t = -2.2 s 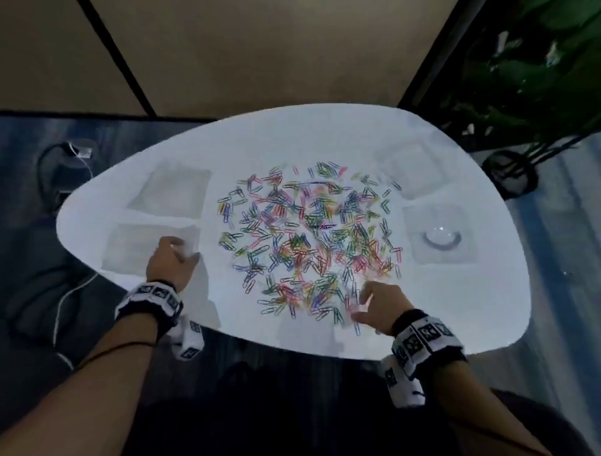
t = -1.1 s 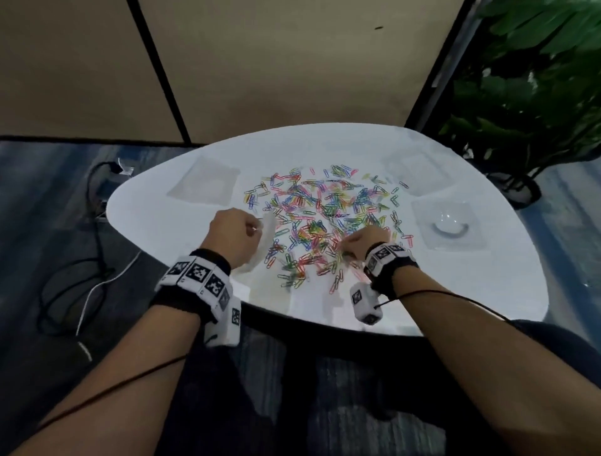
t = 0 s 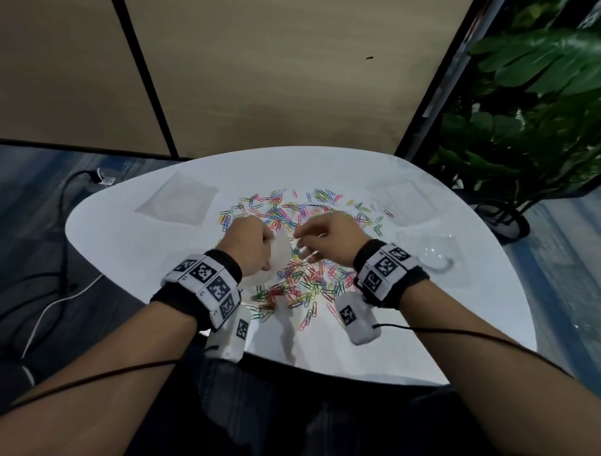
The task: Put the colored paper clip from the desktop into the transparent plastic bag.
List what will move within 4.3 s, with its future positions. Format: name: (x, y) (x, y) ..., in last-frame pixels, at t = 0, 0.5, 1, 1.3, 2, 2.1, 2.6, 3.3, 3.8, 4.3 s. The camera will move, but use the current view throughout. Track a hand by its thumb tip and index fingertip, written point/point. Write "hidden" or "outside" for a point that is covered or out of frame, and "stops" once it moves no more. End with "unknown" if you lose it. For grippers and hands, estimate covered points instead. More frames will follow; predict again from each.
transparent plastic bag: (277, 256) (279, 262) (277, 265) (279, 264) (273, 270) (272, 264) (280, 263) (284, 261) (279, 280) (281, 262)
left hand: (263, 239)/(272, 240) (269, 242)/(275, 248) (269, 245)/(277, 250) (272, 243)/(279, 249) (265, 234)/(273, 244) (262, 232)/(270, 247) (271, 236)/(283, 246) (274, 237)/(279, 252) (281, 237)/(293, 251) (268, 233)/(273, 249)
right hand: (308, 241)/(298, 237) (358, 311)/(354, 264) (357, 275)/(361, 273) (314, 234)/(310, 232) (311, 243)/(288, 245) (336, 246)/(323, 244) (347, 311)/(345, 281) (328, 233)/(324, 234) (300, 255)/(289, 251) (366, 335)/(375, 283)

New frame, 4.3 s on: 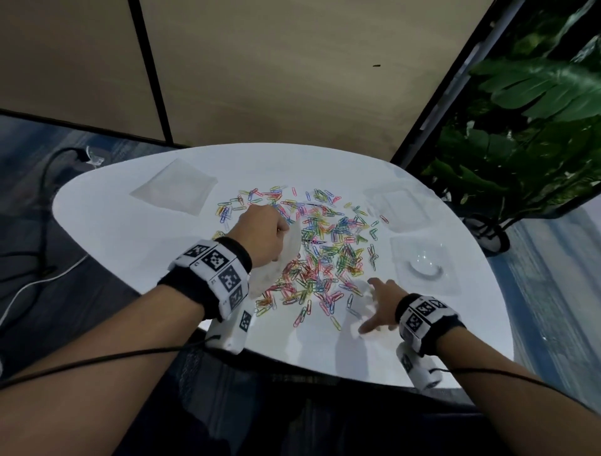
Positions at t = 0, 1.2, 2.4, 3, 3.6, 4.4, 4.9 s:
transparent plastic bag: (283, 258) (286, 260) (287, 254) (288, 254) (278, 274) (262, 243) (198, 249)
left hand: (273, 227)/(276, 244) (279, 235)/(285, 250) (278, 230)/(287, 232) (281, 231)/(288, 232) (288, 232)/(294, 240) (243, 205)/(259, 208) (187, 220)/(203, 223)
right hand: (359, 335)/(368, 285) (325, 232)/(323, 234) (341, 319)/(340, 262) (337, 266)/(337, 262) (302, 242)/(293, 240) (298, 259)/(298, 248) (289, 275)/(285, 281)

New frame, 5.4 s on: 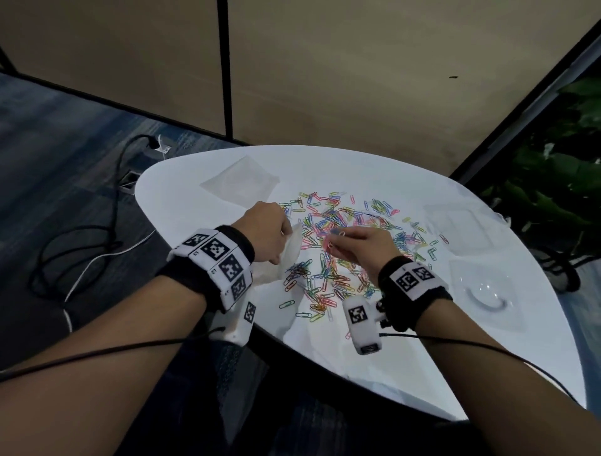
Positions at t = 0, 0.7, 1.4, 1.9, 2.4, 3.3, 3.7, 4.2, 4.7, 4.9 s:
transparent plastic bag: (285, 256) (275, 268) (270, 240) (279, 242) (290, 250) (290, 246) (303, 244) (343, 246) (343, 260) (347, 255)
left hand: (279, 233)/(288, 238) (281, 226)/(294, 240) (260, 220)/(271, 213) (269, 222)/(280, 221) (283, 232)/(293, 232) (283, 220)/(294, 224) (300, 217)/(306, 216) (338, 230)/(341, 221) (348, 237)/(357, 236) (344, 234)/(353, 230)
right hand: (331, 238)/(331, 232) (304, 244)/(289, 239) (295, 335)/(276, 316) (335, 318)/(326, 309) (337, 233)/(333, 228) (334, 247)/(320, 240) (329, 320)/(355, 271) (366, 285)/(366, 285) (361, 244)/(355, 238) (369, 245)/(364, 237)

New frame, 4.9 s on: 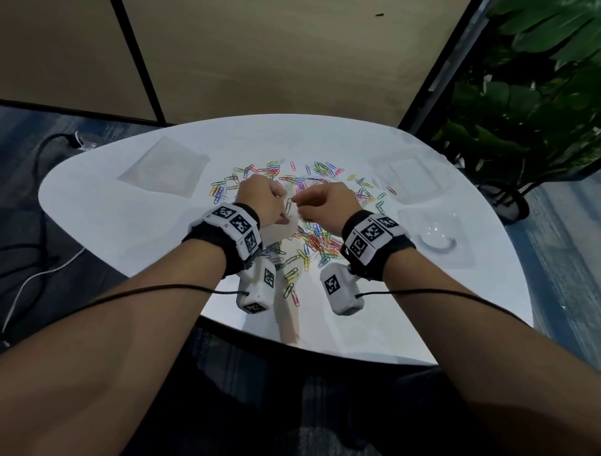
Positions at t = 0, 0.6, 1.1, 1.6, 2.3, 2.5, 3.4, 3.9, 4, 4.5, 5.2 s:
transparent plastic bag: (283, 226) (240, 216) (219, 221) (226, 225) (230, 236) (228, 237) (182, 215) (194, 223) (196, 222) (208, 234) (203, 225)
left hand: (275, 204)/(285, 197) (225, 190)/(236, 183) (194, 189)/(213, 184) (214, 196)/(227, 200) (222, 193)/(238, 206) (224, 191)/(241, 199) (165, 183)/(182, 186) (184, 188)/(197, 190) (187, 190)/(200, 192) (199, 189)/(213, 198) (180, 191)/(197, 196)
right hand: (301, 211)/(294, 203) (240, 325)/(217, 304) (270, 253)/(260, 241) (294, 208)/(296, 208) (242, 210)/(240, 201) (249, 210)/(238, 206) (240, 272)/(223, 247) (271, 232)/(266, 235) (279, 227)/(273, 228) (218, 203)/(212, 191) (247, 229)/(244, 219)

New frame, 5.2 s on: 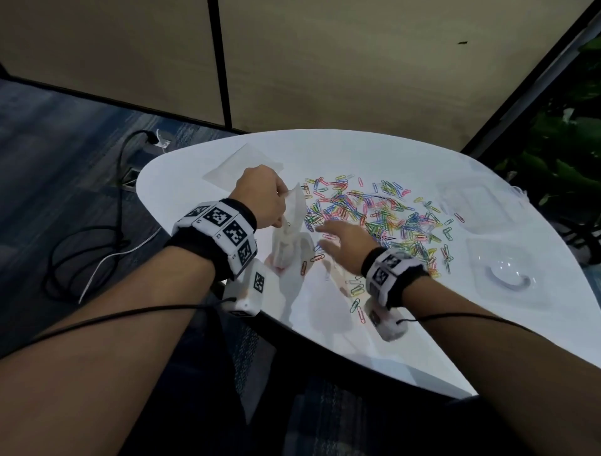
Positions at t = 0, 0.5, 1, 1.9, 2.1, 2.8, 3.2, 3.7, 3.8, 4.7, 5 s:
transparent plastic bag: (288, 230) (286, 229) (293, 233) (305, 249) (307, 249) (306, 236) (307, 236) (313, 244) (316, 247) (323, 256) (321, 256)
left hand: (273, 196)/(286, 202) (274, 196)/(283, 196) (285, 203)/(292, 202) (310, 211)/(323, 217) (311, 204)/(324, 211) (297, 200)/(309, 203) (299, 203)/(309, 205) (310, 213)/(319, 215) (315, 218)/(323, 221) (332, 218)/(341, 225) (326, 216)/(336, 219)
right hand: (323, 239)/(318, 228) (342, 296)/(335, 263) (367, 253)/(363, 254) (331, 228)/(322, 214) (325, 224)/(323, 219) (348, 291)/(331, 280) (370, 286)/(357, 262) (388, 259)/(386, 254) (394, 247)/(394, 241) (347, 238)/(336, 231) (358, 238)/(336, 233)

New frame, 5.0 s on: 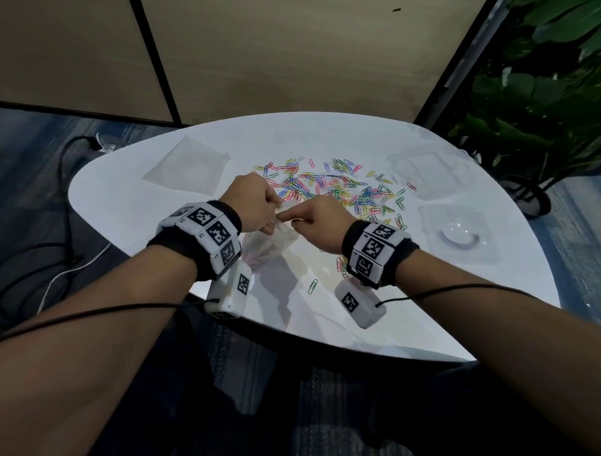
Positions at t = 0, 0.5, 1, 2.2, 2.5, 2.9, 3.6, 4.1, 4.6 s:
transparent plastic bag: (269, 243) (264, 233) (269, 233) (274, 243) (276, 229) (274, 231) (282, 233) (289, 244) (296, 231)
left hand: (267, 202)/(279, 203) (251, 199)/(265, 199) (260, 204)/(271, 204) (277, 204)/(292, 205) (263, 201)/(279, 201) (263, 205)/(275, 201) (274, 207)/(286, 207) (291, 204)/(306, 208) (284, 199)/(301, 201)
right hand: (301, 220)/(279, 218) (334, 316)/(316, 285) (348, 253)/(346, 256) (298, 221)/(284, 219) (329, 206)/(313, 207) (343, 276)/(330, 258) (364, 218)/(365, 216) (305, 217)/(303, 211) (366, 203)/(351, 198)

